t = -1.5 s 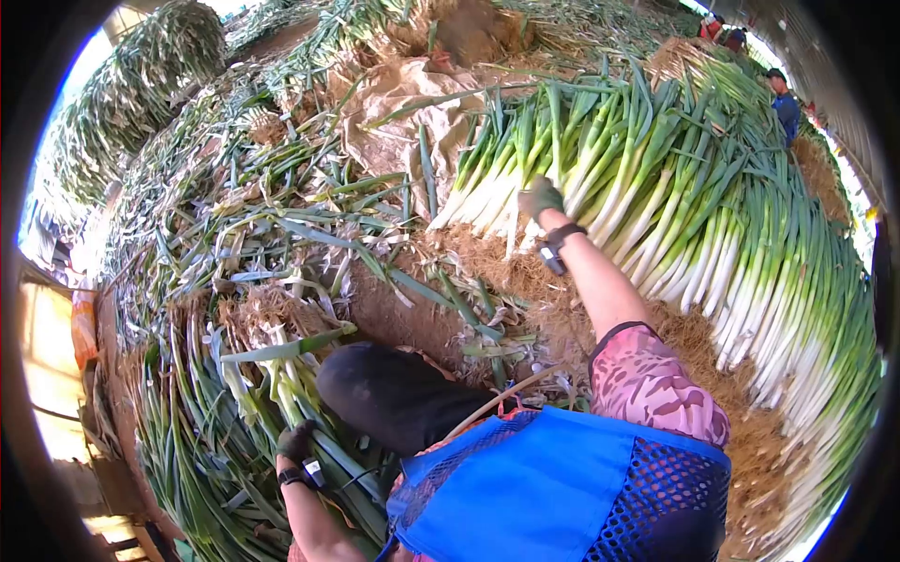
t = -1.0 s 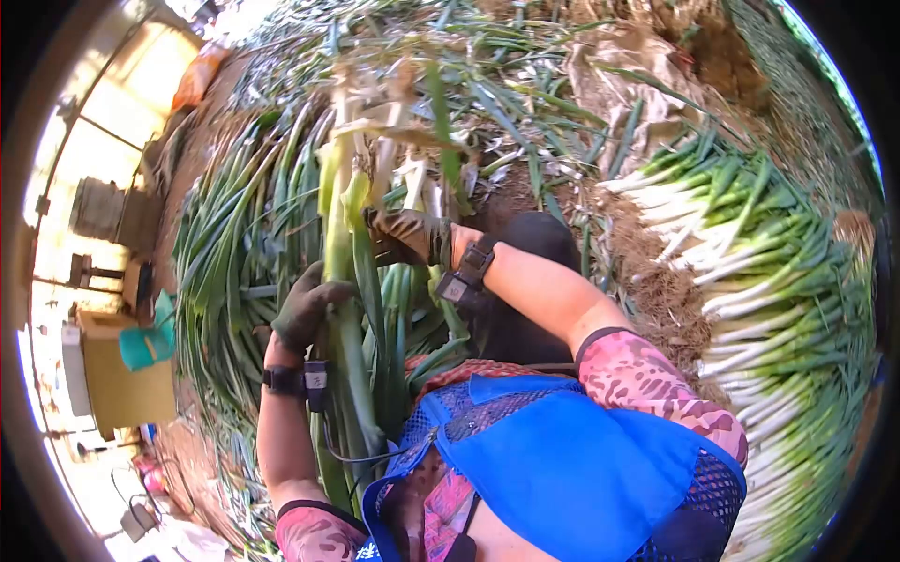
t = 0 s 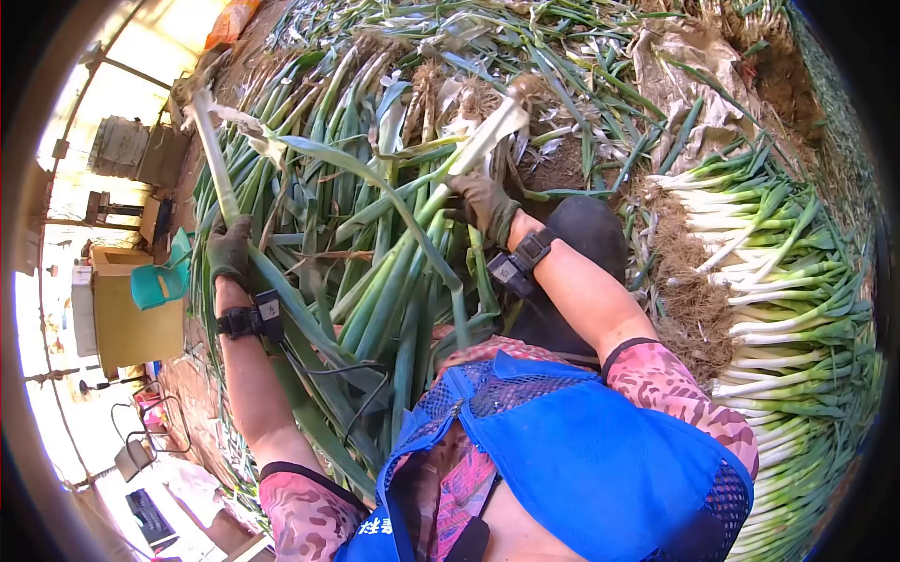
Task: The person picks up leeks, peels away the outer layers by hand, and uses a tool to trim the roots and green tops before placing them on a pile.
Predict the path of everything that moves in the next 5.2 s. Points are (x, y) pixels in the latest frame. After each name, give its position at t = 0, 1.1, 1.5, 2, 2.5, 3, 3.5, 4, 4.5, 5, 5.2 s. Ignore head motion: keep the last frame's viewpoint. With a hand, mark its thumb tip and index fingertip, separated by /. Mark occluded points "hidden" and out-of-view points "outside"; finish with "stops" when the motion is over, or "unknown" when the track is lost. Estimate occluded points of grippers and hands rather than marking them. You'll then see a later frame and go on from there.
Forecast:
bunch of three leeks: (253, 260) (359, 178) (420, 189) (392, 174) (389, 235) (432, 246) (344, 226) (387, 227) (398, 239) (386, 247) (392, 247)
left hand: (255, 212)/(250, 208) (379, 182)/(379, 176) (427, 189)/(429, 195) (424, 182)/(419, 164) (424, 271)/(419, 241) (457, 302)/(443, 263) (375, 251)/(371, 230) (415, 259)/(400, 237) (423, 276)/(406, 246) (418, 286)/(406, 252) (418, 287)/(410, 253)
right hand: (445, 179)/(436, 184) (412, 218)/(410, 214) (429, 202)/(434, 198) (390, 244)/(394, 207) (477, 86)/(532, 32) (621, 9)/outside (666, 290)/(679, 282) (573, 3)/outside (498, 43)/(504, 34) (560, 82)/(551, 70) (518, 96)/(504, 73)

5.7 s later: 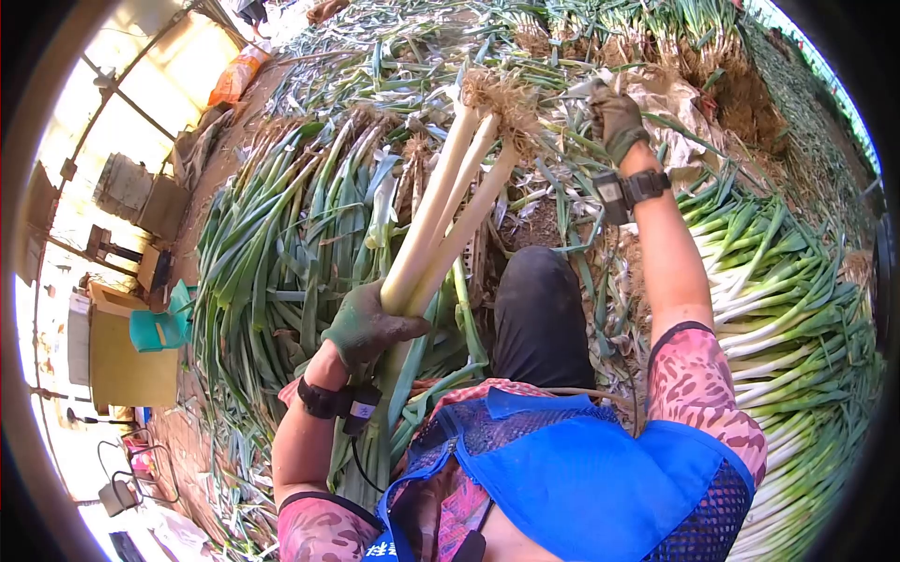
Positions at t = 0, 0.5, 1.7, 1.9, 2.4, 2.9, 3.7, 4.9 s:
bunch of three leeks: (402, 295) (431, 291) (438, 300) (435, 304) (439, 299) (424, 330) (713, 100) hidden
left hand: (423, 328)/(411, 302) (437, 320)/(417, 295) (439, 325)/(422, 304) (439, 326)/(422, 304) (447, 329)/(429, 301) (433, 357)/(416, 333) (452, 60)/(459, 2) (373, 258)/(365, 256)
right hand: (597, 88)/(591, 98) (519, 124)/(525, 96) (514, 163)/(515, 154) (518, 159)/(511, 151) (534, 121)/(533, 117) (645, 93)/(648, 81) (841, 208)/(850, 200) (557, 193)/(560, 194)

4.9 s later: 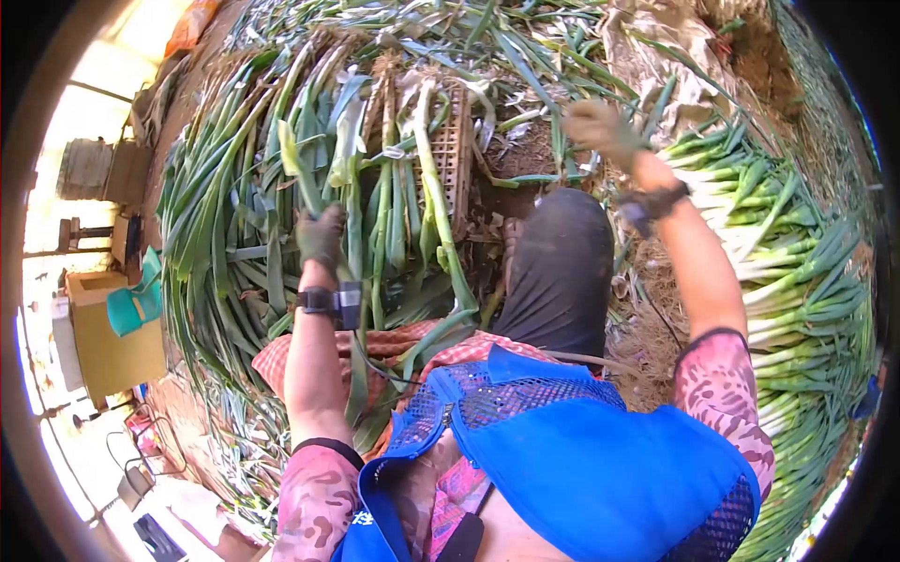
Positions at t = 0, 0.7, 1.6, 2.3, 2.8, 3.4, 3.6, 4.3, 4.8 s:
long curved leek: (440, 218) (367, 178) (318, 272) (359, 254) (361, 221) (371, 276) (366, 277) (414, 172) (875, 237)
left hand: (336, 202)/(328, 200) (340, 104)/(337, 106) unknown
right hand: (564, 124)/(567, 125) (392, 235)/(403, 208) (374, 253)/(356, 236) (404, 60)/(384, 9) (391, 187)/(379, 169) (358, 40)/(343, 37) outside outside (831, 294)/(830, 296)

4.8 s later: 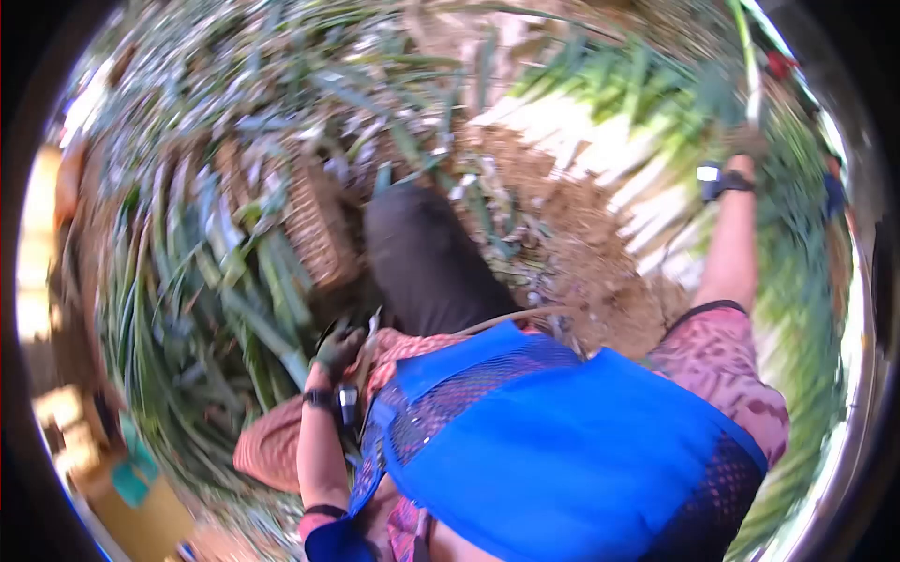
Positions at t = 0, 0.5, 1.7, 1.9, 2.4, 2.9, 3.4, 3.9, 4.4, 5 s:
long curved leek: (745, 49) (722, 213) hidden hidden hidden hidden hidden hidden hidden hidden
metal air gun with tan hose: hidden hidden hidden hidden hidden hidden (201, 450) (160, 303) (175, 289) (182, 281)
left hand: (357, 331)/(361, 335) (368, 371)/(374, 363) (377, 317)/(368, 306) (386, 314)/(379, 287) (209, 249)/(204, 232) (384, 349)/(380, 323) (232, 453)/(243, 434) (201, 329)/(205, 323) (187, 308)/(193, 309) (195, 314)/(202, 315)
right hand: (726, 126)/(727, 128) (678, 232)/(689, 237) (607, 219)/(552, 242) (633, 232)/(552, 245) (458, 354)/(420, 393) (300, 177)/(287, 197) (319, 420)/(339, 424) (286, 382)/(306, 384) (255, 357)/(273, 360) (272, 366)/(288, 369)

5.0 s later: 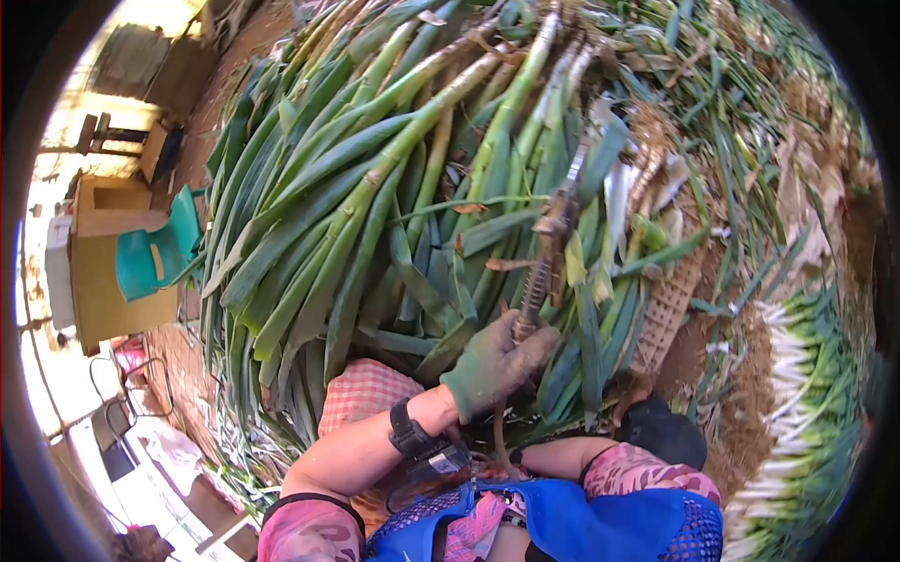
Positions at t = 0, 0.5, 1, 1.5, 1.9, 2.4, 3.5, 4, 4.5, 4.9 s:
metal air gun with tan hose: (548, 246) (553, 324) (641, 437) (719, 424) (726, 409) (598, 465) (669, 326) (642, 357) (631, 389) (586, 432)
straight slender leek: hidden hidden hidden hidden (749, 521) outside (650, 541) (683, 561) stops
leek with loose pale skin: hidden hidden hidden hidden (623, 309) (609, 324) (627, 351) (627, 351) (653, 395) (652, 440)
left hand: (551, 337)/(544, 333) (561, 391)/(549, 386) (622, 475)/(622, 451) (616, 350)/(612, 307) (651, 373)/(632, 350) (581, 386)/(575, 392) (596, 394)/(588, 385) (572, 360)/(554, 333) (577, 371)/(572, 354) (579, 380)/(567, 359)
right hand: (483, 369)/(488, 377) (508, 434)/(518, 435) (620, 449)/(631, 425) (684, 453)/(698, 426) (682, 462)/(712, 425) (579, 504)/(600, 485) (648, 362)/(666, 348) (626, 395)/(649, 374) (609, 419)/(633, 405) (570, 472)/(595, 454)

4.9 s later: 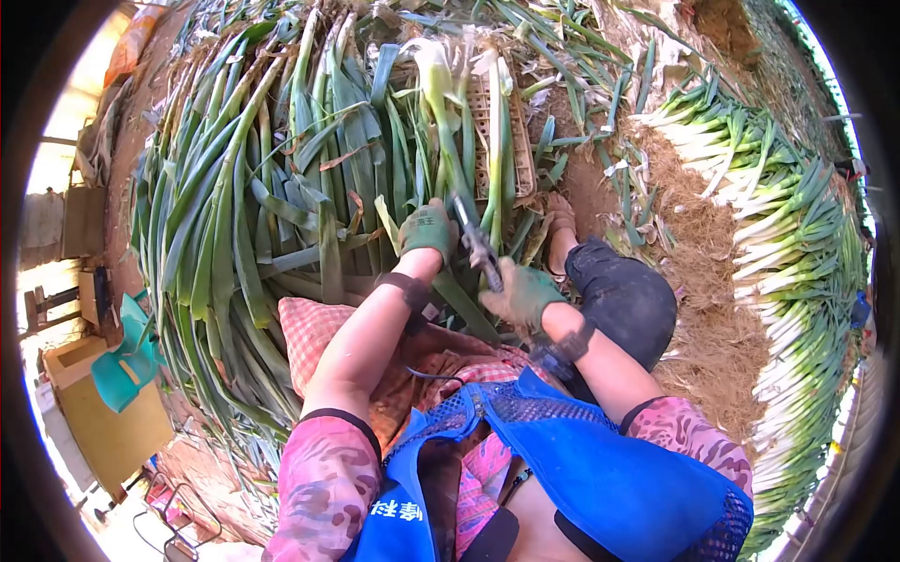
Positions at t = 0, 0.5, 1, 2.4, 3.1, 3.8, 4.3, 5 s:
metal air gun with tan hose: (478, 250) (477, 246) (481, 154) (470, 151) (483, 225) (457, 139) (460, 128) (457, 105)
leek with loose pale skin: (451, 157) (474, 127) (474, 127) (474, 127) (444, 154) (436, 172) (443, 163) (445, 159)
thin leek: (439, 180) (446, 178) (464, 189) (472, 155) (472, 155) (472, 155) hidden hidden
left hand: (452, 222)/(433, 212) (447, 217)/(442, 209) (458, 231)/(446, 231) (454, 202)/(435, 194) (456, 199)/(460, 213) (452, 210)/(461, 231) (460, 214)/(466, 230) (473, 218)/(471, 233)
right hand: (488, 292)/(509, 272) (483, 286)/(507, 267) (478, 192)/(497, 189) (477, 188)/(493, 178) (489, 271)/(511, 247) (468, 174)/(487, 156) (470, 166)/(488, 148) (466, 136)/(481, 132)

